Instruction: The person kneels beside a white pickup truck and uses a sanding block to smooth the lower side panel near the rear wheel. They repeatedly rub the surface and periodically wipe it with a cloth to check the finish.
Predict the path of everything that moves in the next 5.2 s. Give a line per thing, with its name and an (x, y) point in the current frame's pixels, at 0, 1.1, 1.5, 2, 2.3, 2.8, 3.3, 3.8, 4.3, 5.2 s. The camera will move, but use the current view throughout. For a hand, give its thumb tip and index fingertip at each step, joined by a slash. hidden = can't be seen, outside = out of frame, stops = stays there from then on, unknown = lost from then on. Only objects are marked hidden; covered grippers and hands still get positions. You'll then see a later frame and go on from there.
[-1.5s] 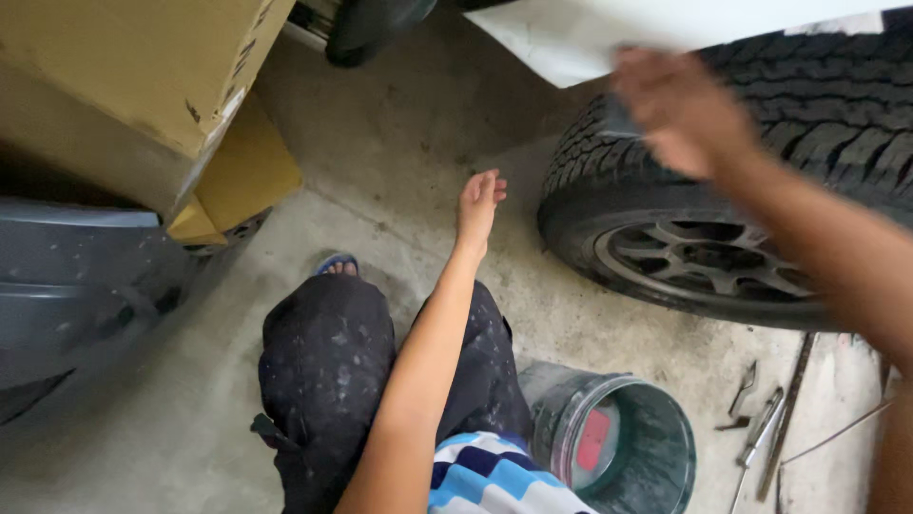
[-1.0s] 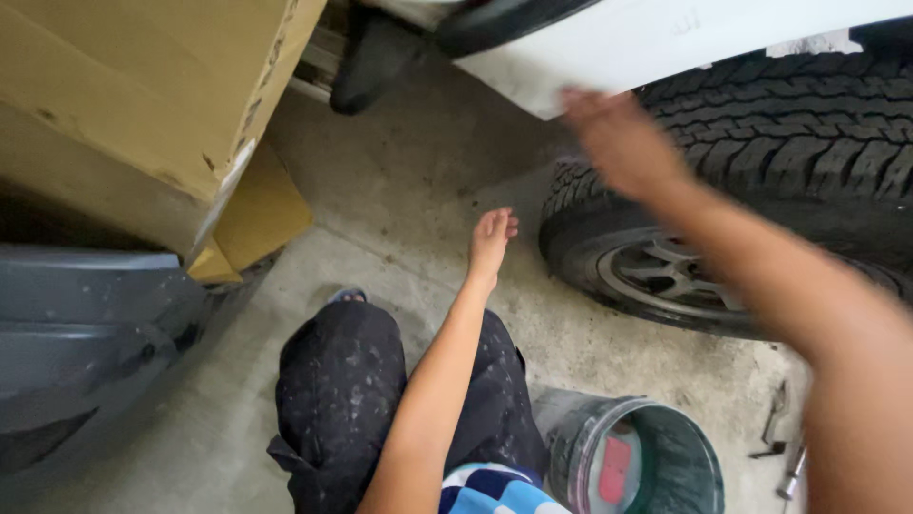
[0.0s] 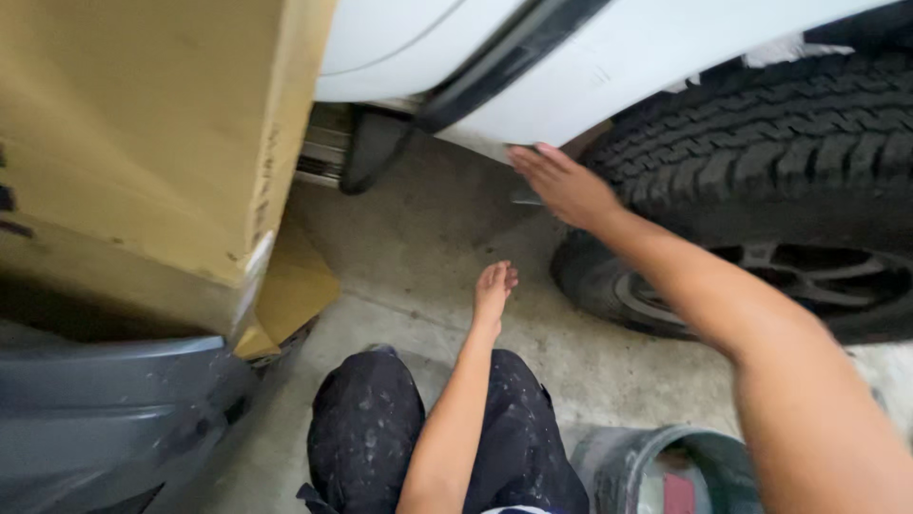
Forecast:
folded gray sandpaper: (531, 197) (547, 277) (472, 209) (480, 154) (493, 175) (533, 131) (488, 157) (495, 128) (496, 137) (478, 141)
left hand: (499, 272)/(508, 270) (542, 287)/(550, 275) (495, 221)/(471, 199) (519, 153)/(499, 123) (524, 175)/(512, 137) (522, 174)/(526, 138) (523, 161)/(509, 130) (518, 147)/(508, 118) (507, 146)/(494, 120) (510, 146)/(501, 115)
right hand: (556, 185)/(521, 150) (567, 274)/(559, 276) (565, 307)/(559, 298) (589, 389)/(592, 379) (589, 387)/(593, 383) (592, 387)/(593, 384) (590, 388)/(592, 386) (594, 386)/(594, 384) stops

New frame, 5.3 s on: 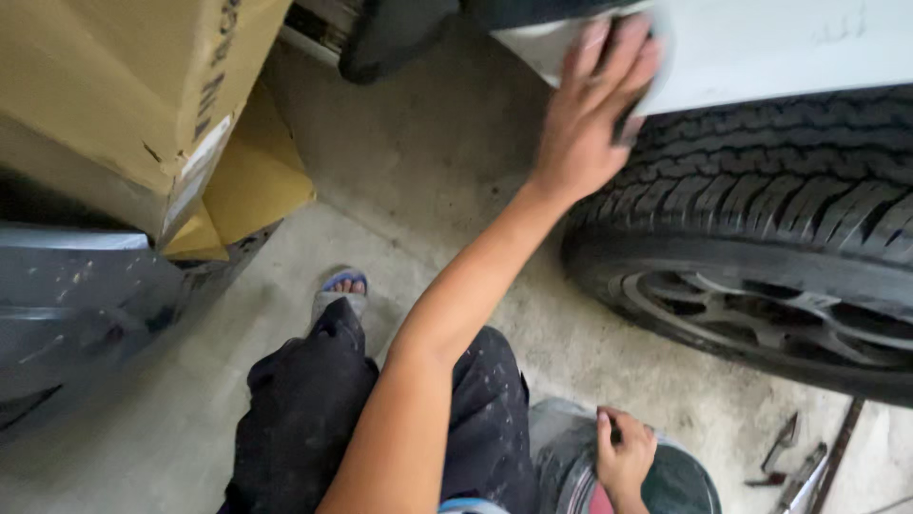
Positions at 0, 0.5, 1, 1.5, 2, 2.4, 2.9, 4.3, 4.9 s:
folded gray sandpaper: (625, 71) (543, 79) (576, 98) (584, 108) (579, 137) (642, 108) (589, 124) (649, 188) (576, 159)
left hand: (603, 107)/(608, 62) (578, 97)/(578, 42) (603, 123)/(603, 61) (615, 132)/(616, 98) (617, 162)/(640, 97) (601, 150)/(636, 103) (583, 187)/(585, 140) (458, 279)/(467, 283) (443, 318)/(453, 317)
right hand: (601, 420)/(601, 415) (603, 419)/(603, 413) (600, 417)/(598, 412) (602, 425)/(601, 420) (597, 417)/(598, 413) (601, 413)/(601, 407) (601, 410)/(602, 405) (624, 183)/(661, 184) (600, 142)/(640, 162)

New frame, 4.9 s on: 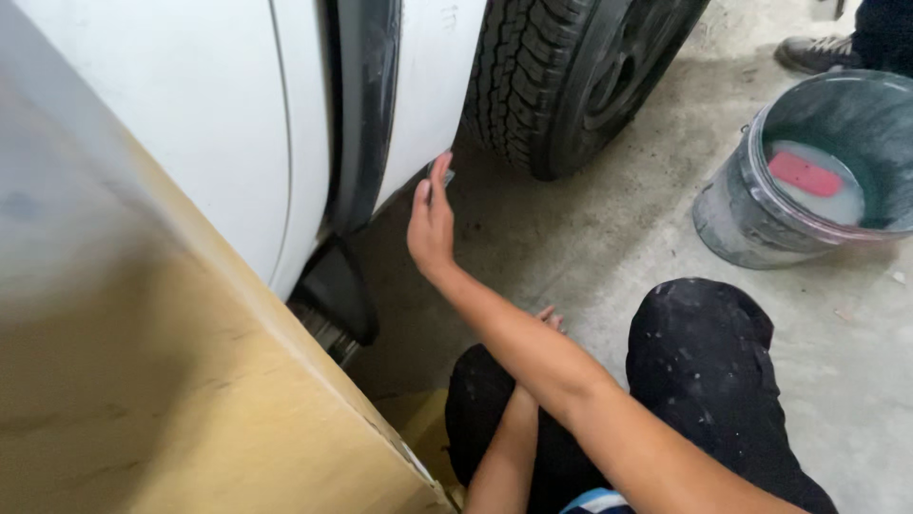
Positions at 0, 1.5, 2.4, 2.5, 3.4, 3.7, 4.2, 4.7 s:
folded gray sandpaper: (441, 176) (470, 60) (454, 144) (452, 157) (407, 150) (427, 139) (476, 112) (438, 175)
left hand: (560, 312)/(560, 301) (543, 311)/(552, 298) (564, 306)/(559, 295) (566, 304)/(559, 294) (550, 302)/(542, 291) (557, 306)/(545, 295) (558, 310)/(542, 294) (576, 314)/(559, 295)
right hand: (429, 151)/(454, 116) (440, 126)/(463, 91) (444, 149)/(470, 104) (437, 158)/(459, 109) (398, 158)/(429, 104) (411, 153)/(444, 110) (471, 133)/(506, 99) (425, 174)/(441, 125)

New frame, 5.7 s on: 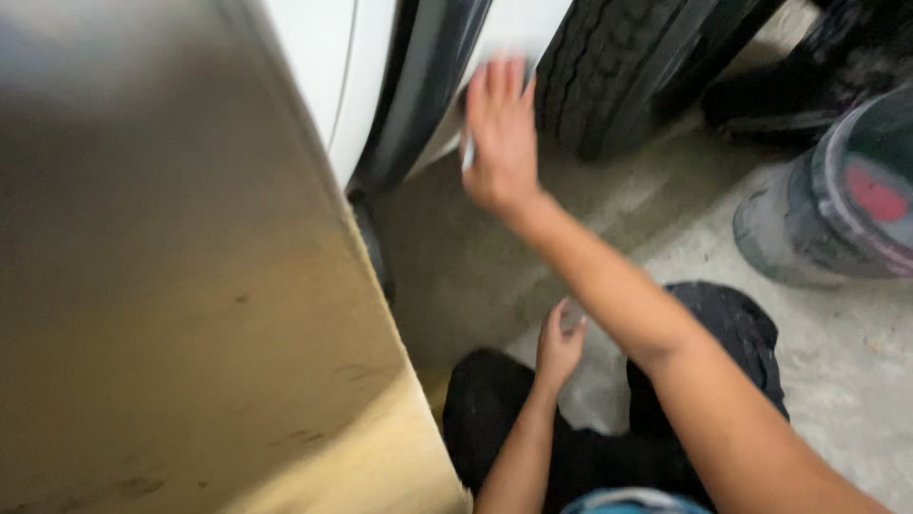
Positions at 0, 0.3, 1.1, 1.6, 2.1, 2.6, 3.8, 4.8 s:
folded gray sandpaper: (496, 100) (522, 73) (527, 55) (520, 52) (489, 70) (446, 158) (474, 126) (500, 113)
left hand: (581, 325)/(564, 305) (578, 319)/(560, 300) (586, 326)/(571, 304) (591, 324)/(578, 300) (584, 320)/(571, 295) (582, 317)/(569, 293) (575, 311)/(565, 289) (555, 308)/(560, 288)
right hand: (469, 124)/(476, 65) (487, 124)/(503, 59) (472, 125)/(491, 73) (473, 134)/(499, 83) (457, 126)/(488, 76) (420, 147)/(446, 98) (464, 144)/(505, 98) (482, 110)/(519, 74)

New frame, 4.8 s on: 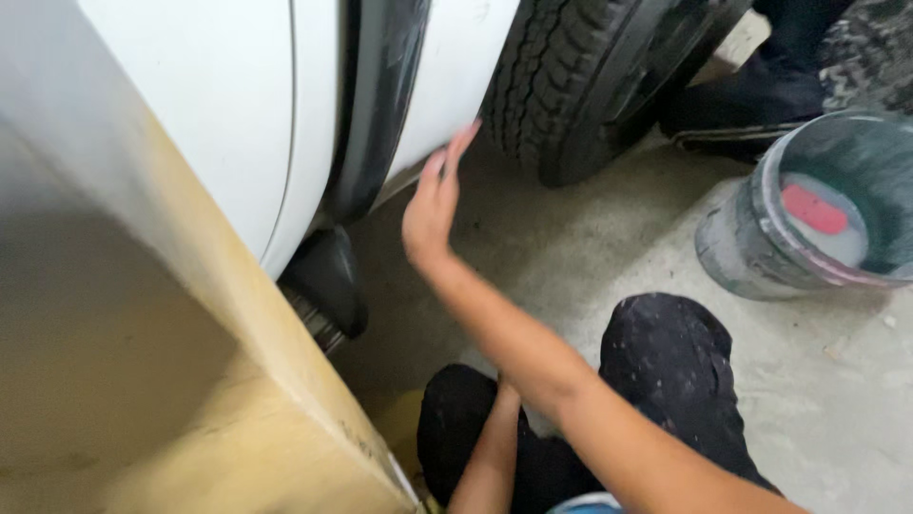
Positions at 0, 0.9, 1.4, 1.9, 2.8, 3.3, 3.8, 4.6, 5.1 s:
folded gray sandpaper: (448, 157) (799, 260) (792, 264) (808, 304) (834, 293) (823, 295) (814, 298) (826, 294) (833, 307)
left hand: (520, 337)/(525, 318) (573, 191)/(566, 157) unknown
right hand: (431, 156)/(462, 125) (778, 263)/(790, 233) (793, 268)/(799, 256) (804, 308)/(805, 296) (817, 287)/(814, 295) (813, 288)/(814, 288) (798, 292)/(798, 291) (802, 287)/(805, 291) (808, 293)/(809, 306)

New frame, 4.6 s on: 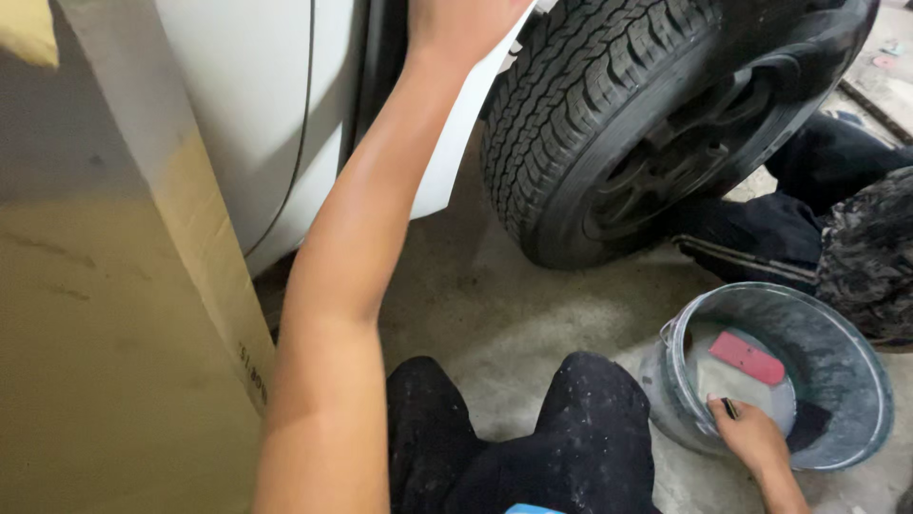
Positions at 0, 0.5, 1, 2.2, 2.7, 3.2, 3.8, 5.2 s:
folded gray sandpaper: (729, 410) (735, 426) (723, 412) (715, 404) (720, 409) (733, 391) (736, 392) (757, 397)
left hand: (527, 34)/(487, 14) (517, 104)/(490, 19) (513, 65)/outside unknown
right hand: (708, 395)/(717, 405) (715, 404)/(718, 421) (733, 397)/(733, 398) (700, 386)/(719, 383) (706, 391)/(727, 392) (723, 379)/(734, 382) (725, 379)/(731, 386) (741, 386)/(749, 395)

